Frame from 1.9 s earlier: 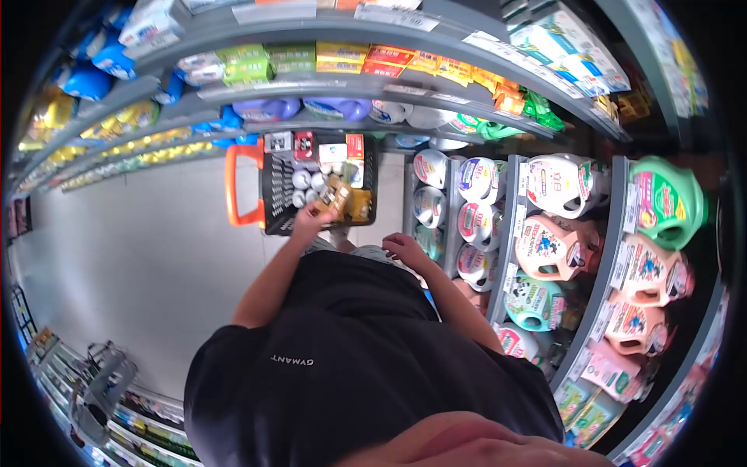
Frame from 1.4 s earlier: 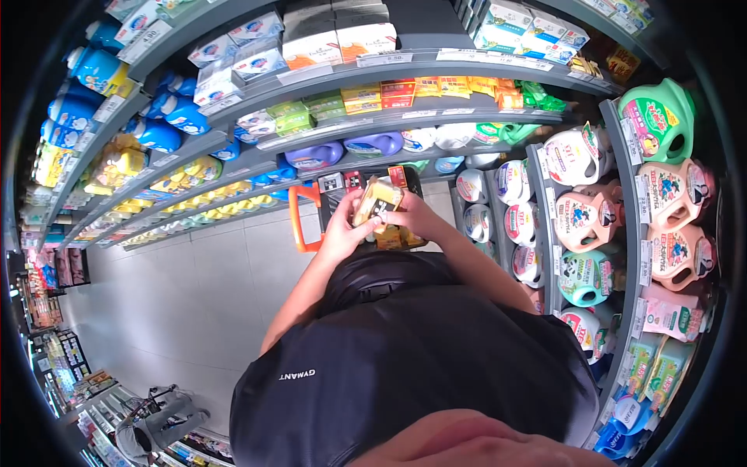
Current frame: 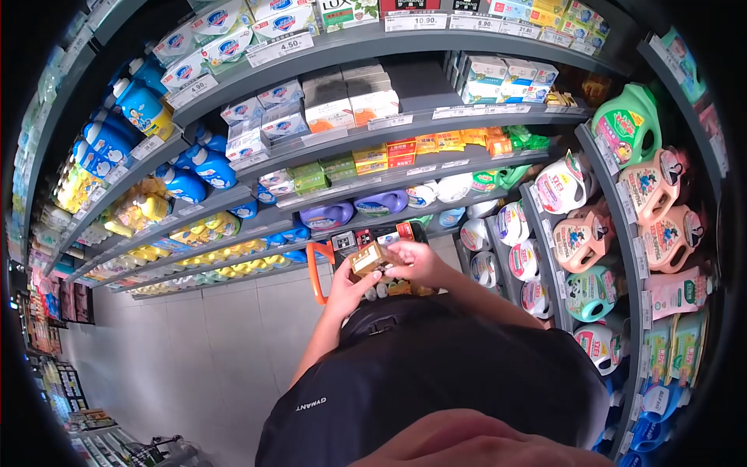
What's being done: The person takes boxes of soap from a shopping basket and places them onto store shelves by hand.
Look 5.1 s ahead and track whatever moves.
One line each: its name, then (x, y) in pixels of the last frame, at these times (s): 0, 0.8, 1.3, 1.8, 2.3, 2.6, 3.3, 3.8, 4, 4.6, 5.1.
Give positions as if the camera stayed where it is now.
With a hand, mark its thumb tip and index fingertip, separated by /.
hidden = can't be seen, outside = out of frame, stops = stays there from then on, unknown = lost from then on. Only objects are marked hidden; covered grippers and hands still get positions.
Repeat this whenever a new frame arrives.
gold-brown soap box: (369, 259) (441, 97) (445, 105) hidden hidden hidden hidden (449, 99) stops
red Romano soap box: (364, 236) (364, 236) (364, 236) (364, 236) (364, 236) (364, 236) (363, 238) (405, 270) (398, 273) (388, 239) outside
left hand: (378, 274)/(370, 252) (360, 299)/(356, 282) (360, 303)/(358, 287) (364, 303)/(362, 294) (368, 275)/(371, 278) (363, 249)/(367, 253) (362, 245)/(364, 247) (397, 290)/(398, 285) (400, 294)/(401, 280) (384, 276)/(382, 252) (351, 284)/(350, 268)
right hand: (391, 274)/(384, 254) (458, 96)/(445, 83) (468, 108)/(453, 91) (436, 241)/(437, 234) (427, 278)/(422, 279) (426, 307)/(421, 308) (436, 306)/(430, 306) (412, 287)/(409, 286) (407, 283)/(406, 275) (410, 254)/(401, 235) outside

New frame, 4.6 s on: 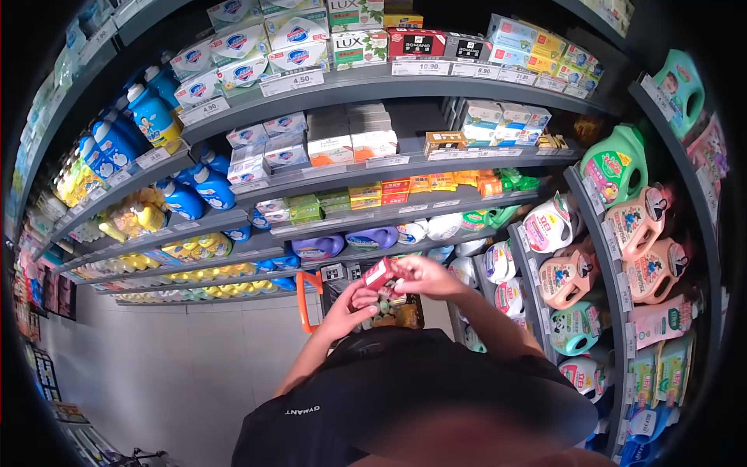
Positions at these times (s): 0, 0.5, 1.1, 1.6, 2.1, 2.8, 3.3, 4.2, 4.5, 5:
red Romano soap box: (379, 274) (432, 14) (417, 15) (420, 14) (421, 16) (425, 20) (425, 19) (423, 21) (422, 14) (415, 32)
left hand: (373, 309)/(372, 286) (340, 315)/(340, 299) (326, 323)/(330, 314) stops
right hand: (399, 289)/(391, 271) (443, 19)/outside (425, 23)/outside (435, 40)/(430, 5) (436, 45)/(436, 28) (442, 48)/(446, 41) (461, 54)/(448, 32) (440, 21)/(439, 3) (441, 9)/(440, 4) (433, 25)/(433, 25)

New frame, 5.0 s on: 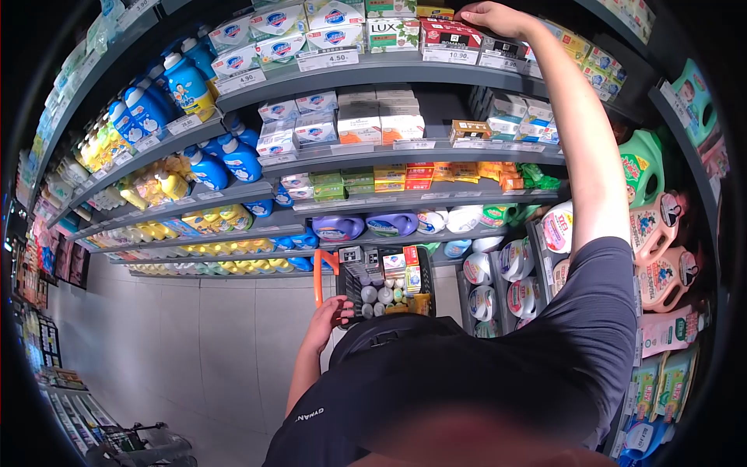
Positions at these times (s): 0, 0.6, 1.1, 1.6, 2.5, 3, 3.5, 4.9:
gray Romano soap box: (350, 255) (350, 255) (350, 255) (350, 255) (359, 297) (354, 280) (456, 139) (498, 25)
left hand: (335, 301)/(346, 298) (341, 305)/(350, 303) (353, 318)/(358, 318) (346, 343)/(352, 343) (336, 330)/(334, 321) (362, 294)/(360, 282) (381, 292)/(386, 276) (376, 319)/(385, 310)
right hand: (463, 17)/(463, 18) (450, 29)/outside (389, 274)/(387, 279) (352, 256)/(358, 262) (363, 302)/(368, 295) (368, 303)/(366, 282) (481, 153)/(477, 129) (521, 34)/(511, 19)

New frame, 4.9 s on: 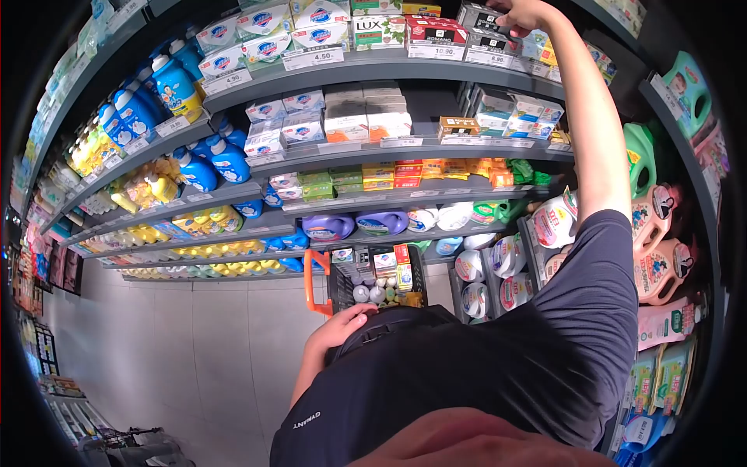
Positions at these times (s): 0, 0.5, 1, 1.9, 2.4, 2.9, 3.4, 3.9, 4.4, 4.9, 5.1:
gray Romano soap box: (362, 255) (362, 255) (362, 255) (364, 258) (355, 285) (354, 290) (381, 282) (372, 286) (363, 295) (355, 295) (353, 289)
left hand: (366, 317)/(376, 308) (366, 317)/(375, 310) (356, 315)/(363, 317) (330, 353)/(335, 349) (325, 332)/(327, 328) (356, 300)/(354, 287) (379, 293)/(378, 279) (374, 296)/(369, 281) (368, 304)/(360, 289) (359, 304)/(351, 288) (358, 298)/(349, 283)
right hand: (507, 28)/(497, 14) (506, 18)/(487, 15) (389, 253)/(389, 251) (361, 263)/(365, 264) (361, 292)/(360, 298) (371, 303)/(371, 290) (388, 296)/(385, 280) (433, 176)/(433, 158) (449, 9)/(457, 13) outside (407, 85)/(408, 73)

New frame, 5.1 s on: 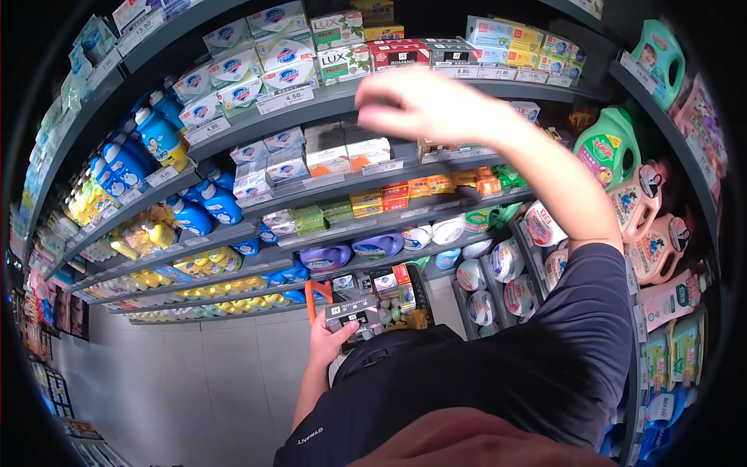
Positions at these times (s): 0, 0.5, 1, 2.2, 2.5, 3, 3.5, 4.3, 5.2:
gray Romano soap box: (353, 316) (371, 284) (432, 22) (443, 27) (435, 28) stops
left hand: (357, 324)/(347, 311) (371, 312)/(361, 289) (351, 320)/(353, 311) (356, 325)/(360, 318) (356, 326)/(360, 319) (343, 298)/(336, 279) (362, 306)/(380, 300) (355, 345)/(359, 342) (331, 406)/(333, 407)
right hand: (369, 121)/(369, 108) (399, 282)/(387, 264) (447, 10)/outside (460, 20)/(456, 21) (448, 10)/outside (351, 341)/(345, 293) (366, 306)/(344, 315) (379, 325)/(377, 329) (361, 289)/(363, 295)

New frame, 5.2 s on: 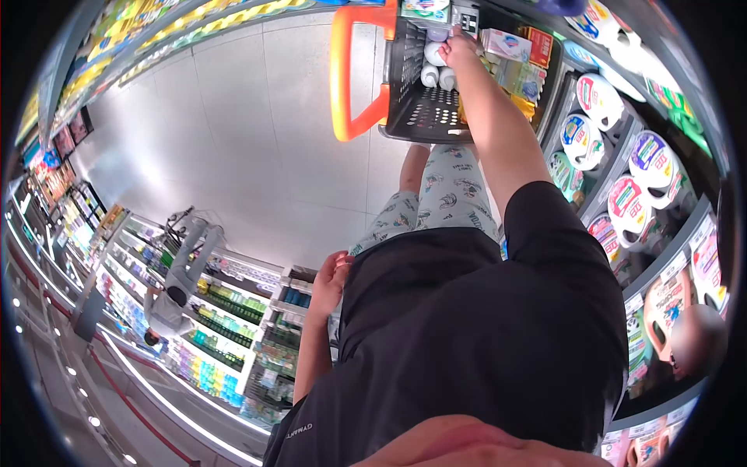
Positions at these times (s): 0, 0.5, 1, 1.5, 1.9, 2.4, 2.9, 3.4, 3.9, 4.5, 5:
gray Romano soap box: (466, 21) (462, 80) (416, 382) (507, 459) (518, 459) hidden hidden hidden hidden hidden hidden
left hand: (345, 265)/(347, 254) (352, 269)/(354, 250) (428, 340)/(427, 307) (493, 409)/(523, 376) (508, 403)/(536, 369) (467, 384)/(503, 369) (453, 370)/(492, 365) (453, 386)/(487, 380) (459, 385)/(486, 373) (451, 432)/(493, 398) outside
right hand: (454, 25)/(453, 35) (454, 85)/(457, 98) (445, 336)/(457, 281) (498, 422)/(536, 390) (512, 445)/(547, 417) unknown

